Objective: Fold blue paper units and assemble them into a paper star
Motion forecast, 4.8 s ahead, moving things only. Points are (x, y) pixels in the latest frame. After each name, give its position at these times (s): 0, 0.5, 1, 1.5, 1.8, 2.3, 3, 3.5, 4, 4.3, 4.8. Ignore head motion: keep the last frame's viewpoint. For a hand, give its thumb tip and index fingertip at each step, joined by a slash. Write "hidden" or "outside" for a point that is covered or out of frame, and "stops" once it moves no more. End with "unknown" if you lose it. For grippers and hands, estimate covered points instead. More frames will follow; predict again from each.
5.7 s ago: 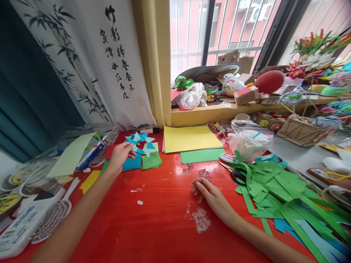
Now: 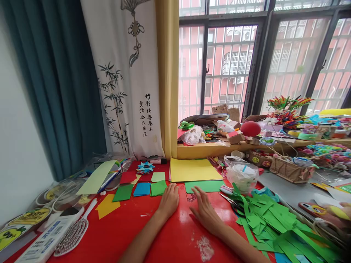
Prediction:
dark blue paper squares: (143, 189) (143, 189) (143, 189) (143, 189) (143, 189) (143, 189) (143, 189) (143, 184) (193, 200) (190, 199) (190, 198)
left hand: (176, 194)/(179, 188) (177, 182)/(178, 177) (176, 180)/(176, 176) (177, 180)/(177, 175) (178, 204)/(184, 200) (132, 194)/(134, 188) (142, 195)/(142, 189) (138, 185)/(141, 182) (188, 210)/(191, 202) (183, 197)/(182, 189) (182, 197)/(182, 188)
right hand: (195, 206)/(192, 192) (201, 188)/(200, 189) (193, 183)/(195, 183) (194, 183)/(198, 184) (194, 183)/(198, 184) (195, 182)/(198, 185) (195, 182)/(198, 185) (194, 180)/(196, 184) (190, 199)/(183, 201) stops

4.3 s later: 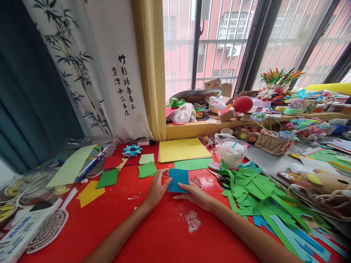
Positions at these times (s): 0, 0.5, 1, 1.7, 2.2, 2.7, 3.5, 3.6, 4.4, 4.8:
dark blue paper squares: (178, 180) (179, 180) (179, 184) (182, 181) (181, 181) (178, 182) (173, 184) (172, 189) stops
light blue paper squares: hidden hidden hidden hidden (173, 171) (184, 172) (195, 170) (192, 171) (187, 173) (188, 172)
left hand: (171, 178)/(171, 170) (171, 178)/(170, 170) (171, 180)/(172, 176) (173, 184)/(175, 179) (171, 183)/(173, 176) (169, 180)/(171, 179) (169, 177)/(166, 178) (168, 175)/(166, 171) (172, 177)/(169, 180) (170, 177)/(169, 177)
right hand: (180, 183)/(174, 182) (180, 182)/(174, 183) (178, 185)/(173, 187) (180, 185)/(176, 185) (180, 184)/(175, 185) (180, 182)/(176, 181) (193, 172)/(192, 170) (191, 174)/(190, 171) (183, 180)/(181, 177) (184, 179)/(182, 178)

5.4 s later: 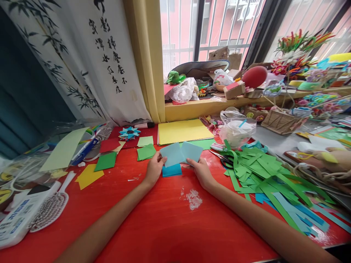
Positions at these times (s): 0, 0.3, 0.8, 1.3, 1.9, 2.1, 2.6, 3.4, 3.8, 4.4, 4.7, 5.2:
light blue paper squares: (192, 152) (199, 151) (188, 154) (180, 160) (179, 159) (180, 159) (182, 156) (180, 157) (180, 158) (186, 155) (197, 150) (195, 150)
light blue paper squares: (172, 155) (170, 160) (169, 170) (169, 170) (169, 170) (169, 170) (169, 170) (169, 170) (169, 170) (169, 170) (171, 159) (171, 160)
left hand: (167, 156)/(167, 153) (164, 158)/(165, 153) (168, 157)/(166, 153) (171, 159)/(167, 153) (168, 158)/(167, 148) (168, 157)/(165, 148) (169, 160)/(171, 160) (170, 159)/(172, 159) (169, 159)/(171, 159) (165, 156)/(165, 154) (165, 157)/(164, 150) (163, 155)/(164, 152)
right hand: (188, 158)/(186, 156) (197, 154)/(195, 153) (187, 158)/(184, 157) (180, 165)/(178, 168) (182, 161)/(179, 163) (184, 159)/(180, 161) (186, 158)/(180, 158) (185, 158)/(179, 159) (185, 158)/(179, 160) (189, 155)/(184, 158) (199, 151)/(196, 154) (197, 152)/(195, 152)

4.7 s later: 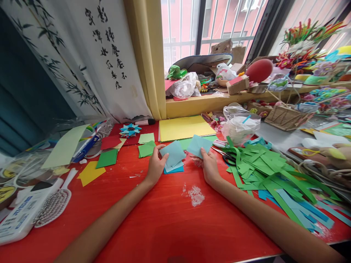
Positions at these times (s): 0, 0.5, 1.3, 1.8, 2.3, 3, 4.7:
light blue paper squares: (199, 147) (197, 147) (199, 143) (200, 143) (195, 145) (183, 151) hidden
light blue paper squares: (173, 156) (173, 157) (175, 158) (176, 157) (172, 159) (175, 164) (175, 164)
left hand: (167, 153)/(165, 147) (165, 151)/(165, 149) (173, 162)/(173, 151) (176, 163)/(174, 152) (162, 154)/(164, 148) (169, 158)/(179, 149) unknown
right hand: (201, 147)/(198, 150) (200, 148)/(197, 149) (198, 150)/(199, 148) (199, 150)/(200, 147) (196, 153)/(195, 148) (191, 155)/(186, 153) (190, 157)/(186, 154)

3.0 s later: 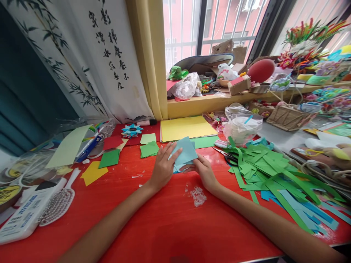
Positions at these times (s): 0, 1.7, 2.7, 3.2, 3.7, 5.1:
dark blue paper squares: (177, 172) (177, 172) (178, 171) hidden hidden (175, 149)
light blue paper squares: (185, 150) hidden (128, 154) stops
light blue paper squares: (178, 167) (178, 167) (180, 160) (181, 159) (184, 158) (186, 156)
right hand: (193, 155)/(188, 153) (192, 157)/(188, 154) (188, 159)/(189, 150) (187, 160)/(187, 151) (189, 158)/(187, 154) (193, 154)/(190, 152)

